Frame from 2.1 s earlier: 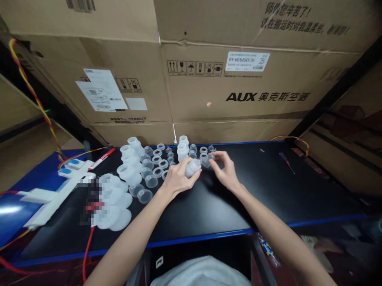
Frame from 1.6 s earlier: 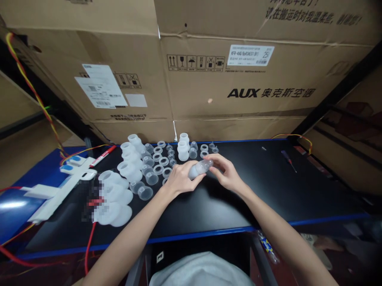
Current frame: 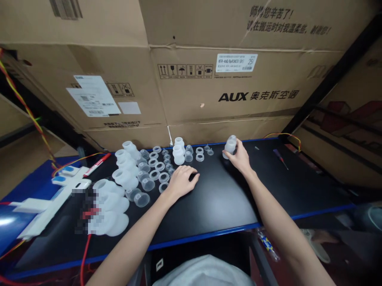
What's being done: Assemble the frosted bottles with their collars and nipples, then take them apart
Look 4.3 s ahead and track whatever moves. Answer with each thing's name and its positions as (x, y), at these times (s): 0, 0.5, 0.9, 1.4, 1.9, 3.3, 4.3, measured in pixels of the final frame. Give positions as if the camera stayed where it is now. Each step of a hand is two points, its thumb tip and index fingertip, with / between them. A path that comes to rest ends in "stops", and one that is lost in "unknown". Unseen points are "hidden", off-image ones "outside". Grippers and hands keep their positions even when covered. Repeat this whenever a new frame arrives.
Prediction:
clear dome cap: (232, 141) (238, 135) stops
frosted bottle: (179, 156) (179, 156) (179, 156) (179, 155) (179, 156) (189, 159) (189, 159)
frosted collar ring: (200, 157) (200, 157) (200, 157) (204, 161) (206, 157) (206, 161) (198, 176)
clear silicone nipple: (210, 152) (210, 152) hidden hidden hidden (204, 170) (202, 173)
left hand: (197, 173)/(196, 174) (195, 170)/(195, 173) (181, 158)/(180, 150) (179, 158)/(172, 146) (179, 158)/(171, 148) (200, 174)/(203, 167) (199, 174)/(199, 172)
right hand: (223, 151)/(232, 139) (232, 148)/(245, 140) (201, 162)/(201, 152) (202, 164)/(203, 164) (204, 161)/(204, 160) (212, 160)/(208, 160) (202, 177)/(194, 162)

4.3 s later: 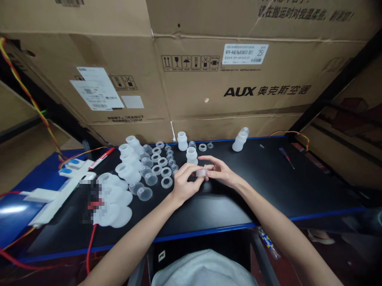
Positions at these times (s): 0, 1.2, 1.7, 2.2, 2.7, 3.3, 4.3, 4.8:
frosted bottle: (192, 156) (192, 156) (192, 156) (192, 156) (192, 156) (192, 157) (197, 167) (197, 171)
frosted collar ring: (202, 172) (198, 175) (199, 175) (211, 169) (208, 166) (212, 156) (209, 158) (210, 164)
clear silicone nipple: (206, 169) (197, 171) (200, 172) (206, 169) (203, 167) (210, 152) (215, 154) (216, 161)
left hand: (202, 171)/(203, 169) (196, 171)/(192, 178) (201, 178)/(195, 175) (205, 172)/(206, 166) (197, 168)/(203, 167) (197, 162)/(189, 150) (201, 172)/(197, 157) (195, 167)/(201, 165)
right hand: (206, 174)/(198, 159) (200, 183)/(194, 167) (205, 176)/(201, 170) (210, 166)/(204, 163) (201, 173)/(201, 162) (208, 160)/(209, 151) (210, 161)/(207, 152) (213, 170)/(205, 157)

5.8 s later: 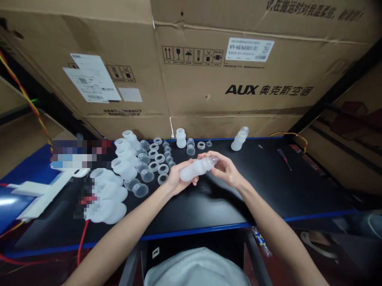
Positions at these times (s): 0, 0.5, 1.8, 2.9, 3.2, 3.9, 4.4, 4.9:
frosted bottle: (193, 169) (192, 166) (192, 169) (191, 165) (192, 167) (196, 167) (181, 152) (181, 152)
frosted collar ring: (207, 164) (207, 160) (206, 162) (205, 158) (206, 160) (207, 163) (187, 145) (187, 146)
clear silicone nipple: (214, 160) (213, 158) (212, 160) (211, 156) (212, 159) (213, 161) (191, 140) (191, 143)
left hand: (193, 158)/(202, 163) (200, 170)/(197, 157) (197, 172)/(199, 160) (196, 170)/(196, 158) (198, 171)/(198, 160) (202, 173)/(202, 161) (186, 154)/(182, 143) (185, 155)/(183, 145)
right hand: (211, 170)/(203, 156) (207, 165)/(205, 154) (206, 168)/(202, 158) (212, 160)/(209, 151) (212, 156)/(213, 164) (209, 162)/(207, 161) (201, 156)/(199, 145) (195, 161)/(193, 149)

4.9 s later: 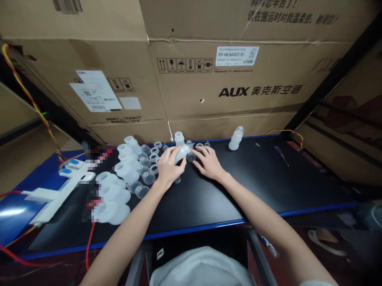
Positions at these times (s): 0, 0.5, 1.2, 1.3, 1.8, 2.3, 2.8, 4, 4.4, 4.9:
frosted bottle: (180, 154) (186, 156) (190, 164) (190, 164) (229, 147) (235, 146) (232, 147) stops
frosted collar ring: (186, 149) (192, 151) (200, 159) (200, 160) (233, 139) (239, 135) (236, 138) stops
clear silicone nipple: (189, 145) (196, 149) (205, 157) (205, 157) hidden hidden hidden hidden hidden hidden
clear dome cap: (191, 157) (208, 147) (204, 156) (204, 157) (235, 136) (241, 130) (238, 133) stops
frosted collar ring: (199, 146) (199, 146) (199, 146) (199, 146) (199, 146) (199, 146) (199, 146) (200, 158) (194, 161) (192, 163)
left hand: (183, 157)/(182, 147) (187, 160)/(188, 150) (195, 167)/(194, 156) (195, 167)/(195, 157) (201, 171)/(205, 165) (198, 168)/(200, 167) (200, 173)/(201, 171) (195, 168)/(195, 165) (197, 165)/(193, 154) (195, 165)/(196, 149)
right hand: (194, 162)/(191, 151) (210, 146)/(212, 141) (205, 160)/(202, 153) (205, 160)/(202, 153) (230, 139)/(235, 131) (232, 140)/(243, 133) (200, 152)/(200, 142) (199, 160)/(199, 152) (196, 159)/(193, 158) (197, 157)/(194, 158)

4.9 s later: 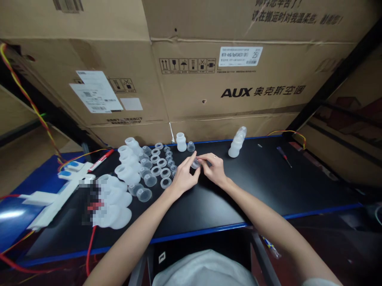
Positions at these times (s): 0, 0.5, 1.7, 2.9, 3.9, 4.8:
clear silicone nipple: hidden hidden (193, 171) (196, 157) stops
left hand: (198, 166)/(198, 150) (199, 170)/(203, 153) (186, 161)/(194, 174) (196, 163)/(190, 153) (190, 159)/(193, 150) (198, 165)/(193, 153)
right hand: (200, 158)/(196, 159) (201, 161)/(197, 164) (193, 171)/(194, 181) (198, 161)/(196, 159) (200, 163)/(199, 163) (198, 163)/(193, 160)

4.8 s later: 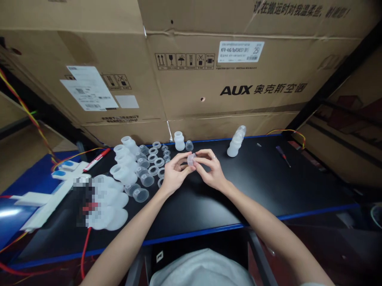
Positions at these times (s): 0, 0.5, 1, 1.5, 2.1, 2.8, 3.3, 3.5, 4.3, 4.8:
frosted bottle: (180, 141) (180, 141) (180, 141) (179, 139) (187, 163) (185, 164) (193, 169) (191, 164) (191, 162) (194, 167)
frosted collar ring: (191, 160) (190, 163) (193, 159) (205, 150) (198, 157) (195, 159) (202, 165) (200, 160) (195, 156) (195, 158)
clear silicone nipple: (194, 159) (193, 163) (190, 160) (203, 144) (202, 154) (201, 157) (204, 158) (205, 159) (196, 151) (196, 151)
clear dome cap: (189, 145) (189, 145) (189, 145) (189, 145) (189, 145) (189, 145) (189, 145) (189, 145) (189, 145) (199, 149)
left hand: (195, 166)/(191, 153) (196, 171)/(192, 157) (195, 167)/(194, 156) (183, 140)/(174, 135) (193, 165)/(194, 153) (193, 169)/(195, 161) (197, 172)/(200, 161) (196, 167)/(195, 156) (196, 164)/(191, 155) (196, 166)/(193, 157)
right hand: (195, 163)/(190, 161) (195, 169)/(184, 168) (190, 167)/(187, 166) (201, 154)/(203, 146) (198, 163)/(195, 151) (199, 163)/(197, 153) (199, 156)/(209, 165) (202, 153)/(202, 154) (198, 148)/(195, 139) (200, 155)/(198, 150)

